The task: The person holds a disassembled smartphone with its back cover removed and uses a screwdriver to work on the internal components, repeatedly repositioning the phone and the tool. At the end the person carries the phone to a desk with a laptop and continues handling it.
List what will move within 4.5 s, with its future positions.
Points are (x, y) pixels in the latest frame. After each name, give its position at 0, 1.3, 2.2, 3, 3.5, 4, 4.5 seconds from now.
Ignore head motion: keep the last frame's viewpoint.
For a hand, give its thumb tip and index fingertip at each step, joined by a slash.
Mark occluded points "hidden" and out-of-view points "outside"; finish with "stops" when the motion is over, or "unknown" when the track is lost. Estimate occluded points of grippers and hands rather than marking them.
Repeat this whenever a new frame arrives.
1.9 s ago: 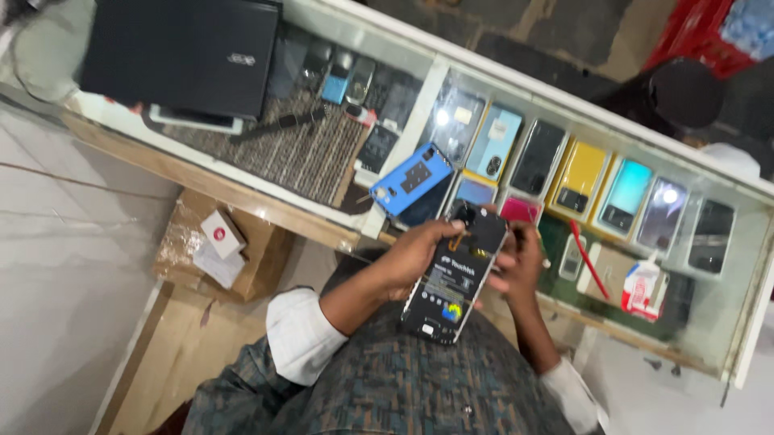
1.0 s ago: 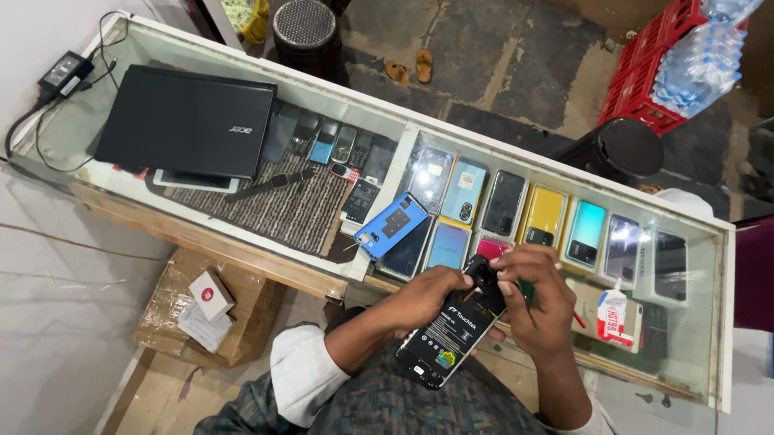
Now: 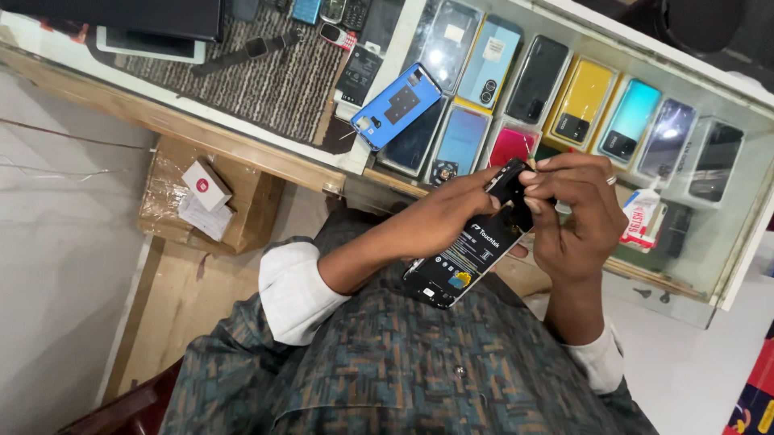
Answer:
black smartphone with exposed battery: (473, 242) (474, 254) (466, 231) (463, 195) (479, 171) (478, 159) (478, 158)
green-handled screwdriver: (532, 162) (532, 162) (532, 162) (609, 188) (530, 202) stops
left hand: (485, 209)/(502, 199) (500, 217)/(523, 224) (482, 191)/(502, 206) (474, 163)/(486, 176) (482, 160)/(490, 159) (480, 157)/(488, 152) (479, 158)/(488, 142)
right hand: (524, 187)/(539, 189) (511, 211)/(519, 193) (589, 189)/(593, 185) (594, 196)/(614, 184) (533, 211)/(548, 193) (531, 208)/(541, 190) (534, 205)/(540, 195)

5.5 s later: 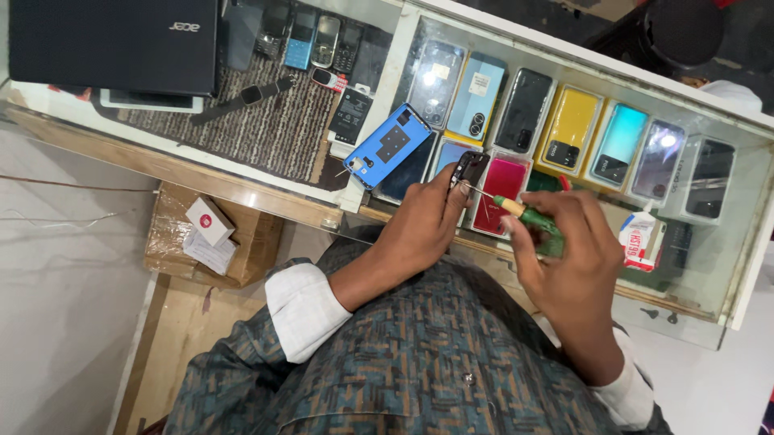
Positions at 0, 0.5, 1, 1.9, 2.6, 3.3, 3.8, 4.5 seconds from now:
black smartphone with exposed battery: (464, 179) (464, 180) (465, 183) (461, 182) (440, 212) (389, 209) (397, 216) (403, 212)
green-handled screwdriver: (518, 211) (517, 210) (517, 213) (511, 210) (509, 210) (485, 231) stops
left hand: (466, 183)/(469, 181) (467, 186)/(469, 182) (465, 188)/(467, 181) (462, 185)/(464, 185) (437, 184)/(455, 182) (358, 172)/(405, 158) (385, 180)/(406, 166) (402, 178)/(418, 166)
right hand: (512, 217)/(531, 209) (517, 208)/(532, 206) (514, 209)/(529, 205) (503, 212)/(520, 205) (513, 216)/(520, 202) (487, 232)/(489, 222) (480, 232)/(482, 222) (480, 226)/(483, 218)

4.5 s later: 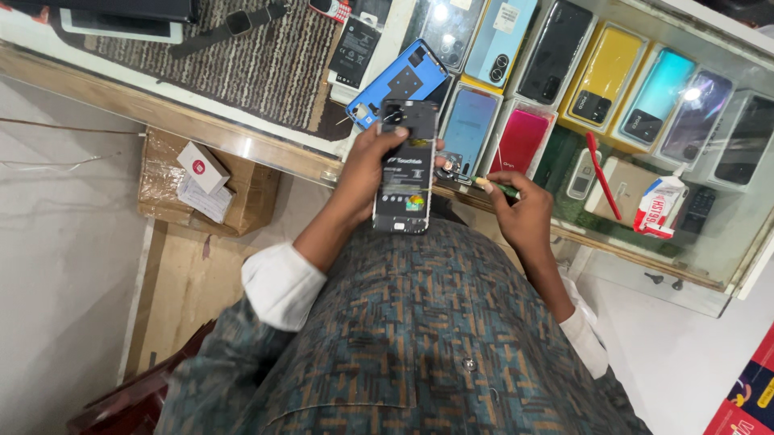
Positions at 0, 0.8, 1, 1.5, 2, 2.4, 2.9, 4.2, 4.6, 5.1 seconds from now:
black smartphone with exposed battery: (405, 167) (400, 157) (398, 153) (398, 152) (399, 152) (403, 156) (395, 155) (396, 153) (398, 157) (402, 157)
green-handled screwdriver: (487, 184) (496, 182) (497, 180) (484, 184) (486, 189) (496, 160) (555, 166) (525, 180) (541, 163) (524, 179)
small black round magnetic screw holder: (449, 164) (459, 151) (460, 147) (470, 143) stops
left hand: (405, 129)/(423, 114) (420, 132)/(425, 116) (414, 127)/(419, 112) (408, 125)/(418, 112) (408, 123)/(420, 112) (408, 126)/(425, 113) (397, 123)/(413, 113) (399, 121)/(417, 111) (401, 125)/(421, 116) (405, 127)/(425, 117)
right hand: (487, 183)/(490, 174) (499, 178)/(498, 163) (501, 176)/(500, 161) (482, 195)/(488, 160) (479, 195)/(486, 145) (484, 145)/(486, 139) (572, 136)/(547, 135) (546, 150)/(525, 154) (558, 143)/(527, 158) (538, 148)/(519, 174)

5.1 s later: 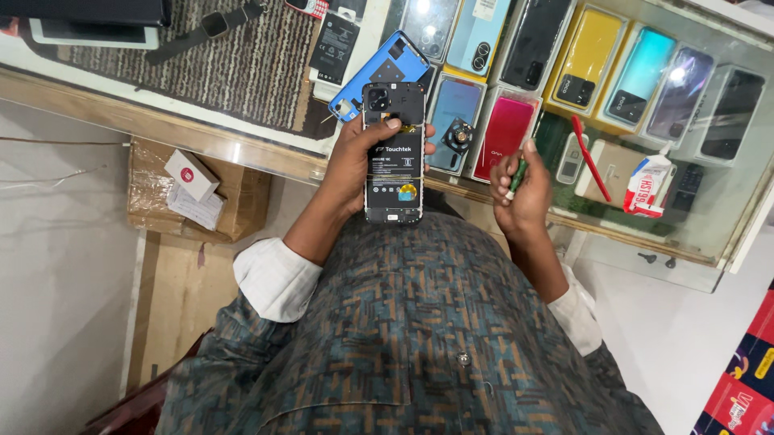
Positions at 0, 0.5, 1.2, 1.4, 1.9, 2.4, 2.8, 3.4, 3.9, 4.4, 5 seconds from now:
black smartphone with exposed battery: (394, 152) (388, 148) (390, 150) (395, 151) (422, 158) (459, 180) (465, 185) (468, 185) (467, 188) (464, 162) (443, 125)
green-handled screwdriver: (521, 167) (532, 158) (492, 142) (492, 141) (552, 138) (523, 179) (499, 169) (511, 165) (522, 148) (549, 183) (506, 183)
left hand: (395, 121)/(415, 110) (386, 115)/(406, 104) (390, 119)/(410, 104) (396, 121)/(416, 106) (390, 110)/(455, 107) (423, 140)/(456, 134) (439, 153)/(479, 146) (450, 162)/(485, 150) (464, 171)/(489, 160) (470, 138)/(497, 133) (448, 134)/(460, 97)
right hand: (533, 134)/(515, 162) (530, 148)/(507, 134) (466, 124)/(473, 122) (465, 123)/(473, 124) (526, 119)/(532, 124) (482, 161)/(493, 157) (468, 162)/(472, 142) (480, 153)/(481, 135) (480, 137)/(490, 130) (541, 179)/(561, 165) (504, 190)/(520, 173)

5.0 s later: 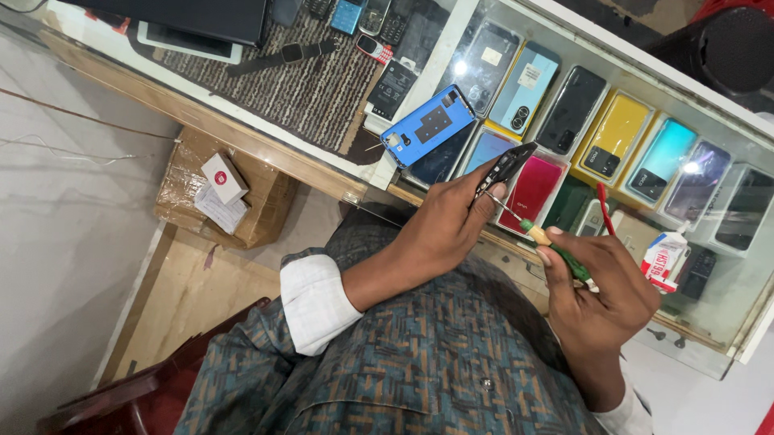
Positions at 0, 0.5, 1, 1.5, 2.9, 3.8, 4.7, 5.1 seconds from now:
black smartphone with exposed battery: (497, 179) (492, 172) (487, 174) (491, 180) (456, 193) (455, 204) (465, 223) (460, 219)
green-handled screwdriver: (544, 239) (543, 230) (534, 227) (534, 233) (578, 200) (508, 180) (519, 194) (517, 190)
left hand: (501, 188)/(515, 158) (496, 186)/(504, 150) (494, 185)/(499, 163) (494, 188)/(500, 168) (456, 163)/(484, 167) (408, 139)/(477, 123) (455, 164)/(501, 147) (446, 163)/(495, 148)
right hand: (542, 245)/(559, 233) (545, 235)/(561, 230) (525, 225)/(549, 229) (529, 233)/(547, 229) (582, 212)/(587, 181) (496, 176)/(505, 174) (505, 184)/(510, 177) (504, 183)/(510, 174)

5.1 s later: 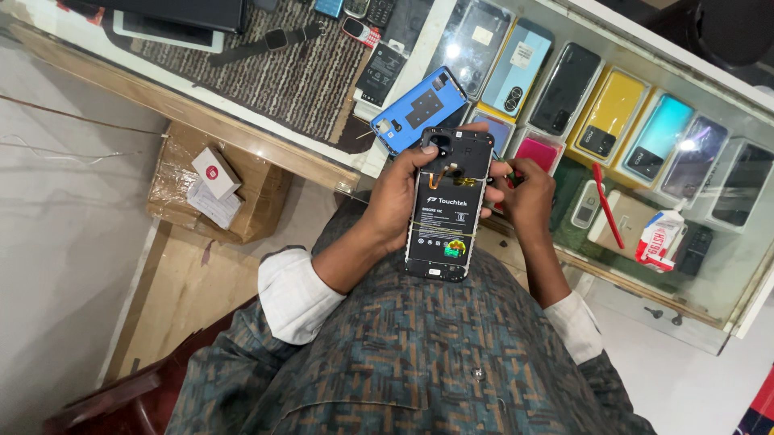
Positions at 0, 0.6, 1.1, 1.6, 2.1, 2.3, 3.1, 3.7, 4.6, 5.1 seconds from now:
black smartphone with exposed battery: (449, 204) (441, 200) (471, 222) (473, 225) (470, 225) stops
green-handled screwdriver: (509, 173) (541, 162) (559, 201) (528, 217) (551, 196) (554, 199) (531, 217) (535, 213) stops
left hand: (432, 146)/(483, 127) (419, 143)/(473, 120) (458, 164)/(506, 161) (458, 169)/(477, 181) (458, 167)/(501, 178) (459, 169)/(508, 165) (462, 188)/(505, 149) stops
right hand: (496, 165)/(502, 156) (518, 155)/(519, 156) (517, 181)/(525, 169) (485, 187)/(491, 163) (502, 176)/(507, 163) (521, 190)/(538, 163) (527, 221)/(543, 210) (535, 217)/(550, 210) stops

